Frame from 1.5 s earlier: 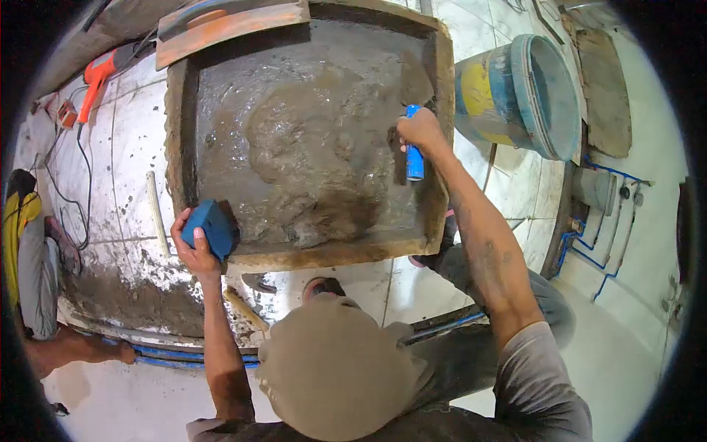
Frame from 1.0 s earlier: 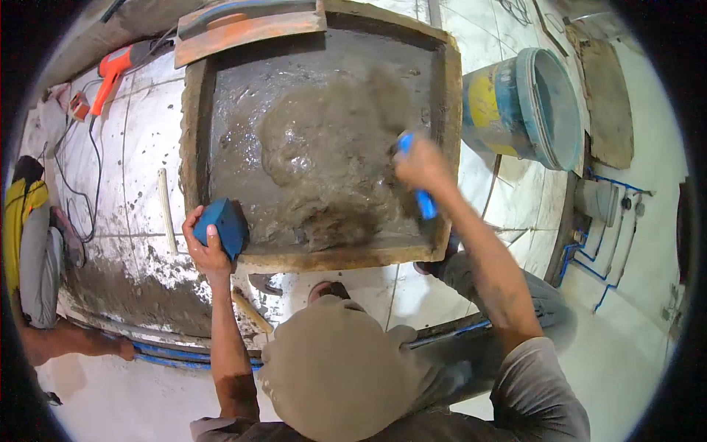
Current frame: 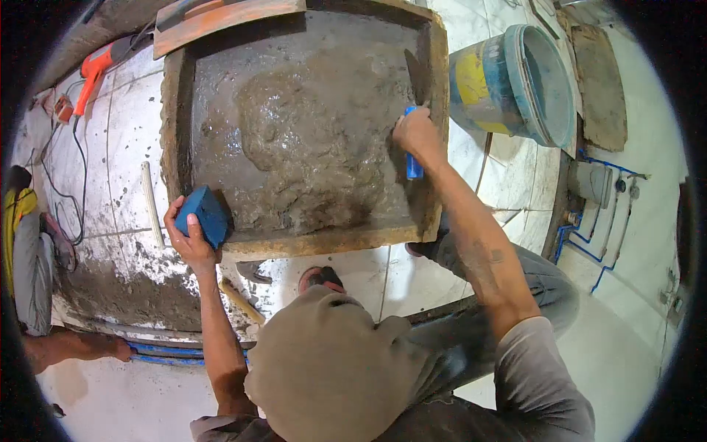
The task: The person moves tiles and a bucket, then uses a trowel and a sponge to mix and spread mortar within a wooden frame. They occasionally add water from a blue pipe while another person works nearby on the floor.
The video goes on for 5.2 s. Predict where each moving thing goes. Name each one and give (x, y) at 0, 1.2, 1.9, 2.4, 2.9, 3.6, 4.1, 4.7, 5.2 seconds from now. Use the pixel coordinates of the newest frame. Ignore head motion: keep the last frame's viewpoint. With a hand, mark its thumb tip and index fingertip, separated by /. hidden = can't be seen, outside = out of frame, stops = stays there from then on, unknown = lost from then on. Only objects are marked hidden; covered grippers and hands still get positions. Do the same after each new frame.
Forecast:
blue-handled trowel: (412, 113) (396, 144) (380, 192) (364, 176) (405, 106) (412, 121) (415, 136) (402, 145) (379, 119)
blue sponge: (203, 217) (208, 216) (205, 215) (204, 216) (199, 216) (247, 253) (289, 276) (307, 287) (317, 283)
left hand: (190, 214)/(181, 199) (194, 211)/(184, 196) (193, 211)/(182, 196) (190, 211)/(180, 198) (184, 212)/(174, 200) (226, 258)/(212, 242) (269, 291)/(245, 272) (289, 308)/(265, 285) (300, 309)/(270, 284)
right hand: (403, 124)/(422, 118) (383, 156)/(403, 144) (369, 202)/(383, 199) (366, 194)/(380, 179) (429, 119)/(431, 92) (428, 126)/(415, 104) (430, 146)/(424, 109) (407, 152)/(391, 130) (373, 124)/(366, 98)

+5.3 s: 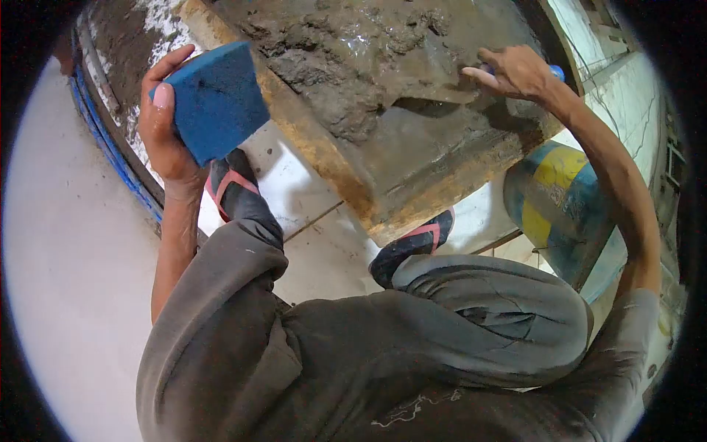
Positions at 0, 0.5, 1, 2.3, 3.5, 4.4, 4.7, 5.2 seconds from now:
blue-handled trowel: (473, 80) (461, 121) (473, 102) (393, 155) (466, 141) (431, 111) (428, 155) (410, 129)
blue sponge: (214, 102) (214, 107) (214, 110) (200, 68) (177, 91) (204, 59) (189, 45) outside
left hand: (158, 88)/(183, 52) (159, 92)/(186, 58) (158, 99)/(184, 64) (143, 56)/(177, 23) (117, 87)/(151, 48) (137, 39)/(184, 8) (126, 24)/outside unknown
right hand: (470, 73)/(488, 60) (461, 132)/(470, 102) (479, 95)/(492, 77) (387, 166)/(416, 161) (475, 159)/(483, 126) (439, 123)/(458, 116) (435, 157)/(460, 153) (404, 137)/(434, 135)

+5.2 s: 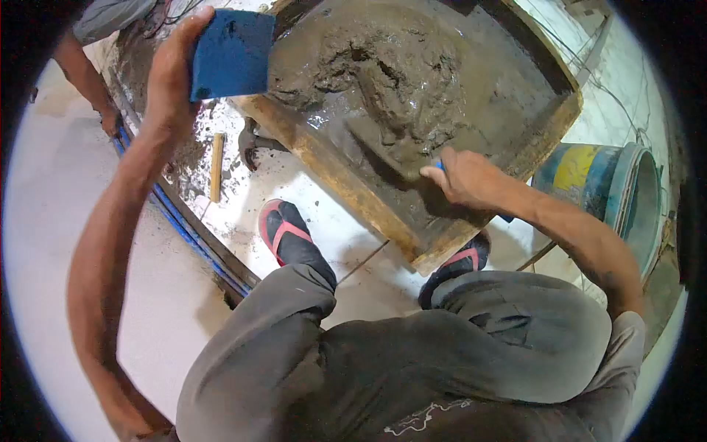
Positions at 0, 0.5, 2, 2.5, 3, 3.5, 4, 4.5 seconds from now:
blue-handled trowel: (431, 167) (349, 123) (440, 123) (424, 135) (435, 142) (439, 124) (442, 105) (443, 121)
blue sponge: (233, 54) (310, 7) (285, 38) hidden hidden hidden hidden hidden
left hand: (198, 16)/(228, 17) outside outside/(294, 23) unknown
right hand: (427, 174)/(452, 168) (339, 133)/(370, 150) (460, 138)/(461, 126) (429, 167)/(440, 145) (439, 157)/(450, 149) (456, 141)/(461, 126) (456, 118)/(459, 108) (455, 129)/(461, 115)

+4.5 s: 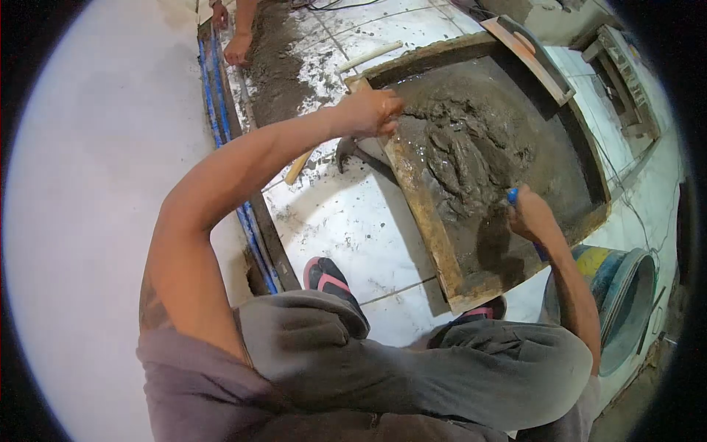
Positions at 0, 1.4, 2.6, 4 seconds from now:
blue-handled trowel: (511, 196) (497, 185) (482, 182) (503, 174)
left hand: (394, 126)/(397, 112) (379, 148)/(392, 131) (383, 143)/(391, 128) (388, 141)/(392, 131)
right hand: (518, 205)/(525, 196) (501, 196)/(508, 190) (481, 193)/(493, 186) (505, 187)/(514, 183)

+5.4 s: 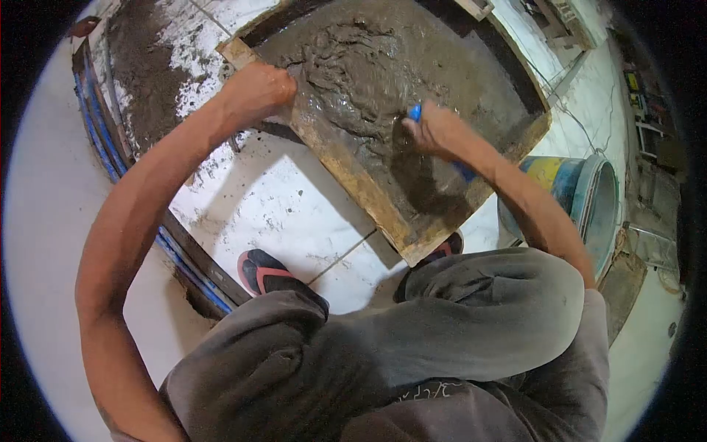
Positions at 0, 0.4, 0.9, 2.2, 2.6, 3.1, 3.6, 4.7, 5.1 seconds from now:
blue-handled trowel: (414, 112) (449, 80) (445, 51) (413, 134) (451, 160) stops
stack of white tile pieces: hidden hidden hidden hidden (464, 339) (464, 339) (441, 339) (452, 335) (458, 333)
left hand: (277, 98)/(277, 88) (274, 96)/(273, 96) (281, 97)/(276, 93) (276, 110)/(294, 91) (288, 115)/(296, 99) (509, 298)/(514, 289) (449, 342)/(463, 323) (462, 345)/(459, 324) (469, 347)/(469, 331)
right hand: (411, 123)/(432, 116) (442, 92)/(468, 100) (444, 62)/(461, 63) (424, 166)/(432, 154) (462, 205)/(467, 194) (452, 356)/(448, 354) (425, 354)/(412, 346) (456, 353)/(444, 343) (453, 342)/(451, 344)

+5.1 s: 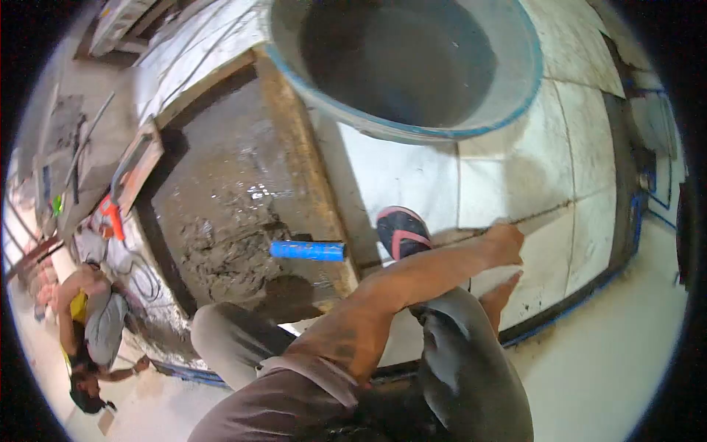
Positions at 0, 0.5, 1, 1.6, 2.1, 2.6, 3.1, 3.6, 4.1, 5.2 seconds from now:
blue-handled trowel: (276, 250) (276, 250) (276, 250) (276, 250) (276, 250) (276, 250) (276, 250) (276, 250) (217, 195) (201, 252)
stack of white tile pieces: (503, 260) (633, 254) (25, 250) (131, 366) (157, 350) (171, 352) (186, 352) (188, 340) (187, 345) (180, 370)
left hand: (520, 268)/(510, 248) (615, 275)/(617, 223) unknown
right hand: (504, 274)/(512, 267) (629, 277)/(620, 249) unknown

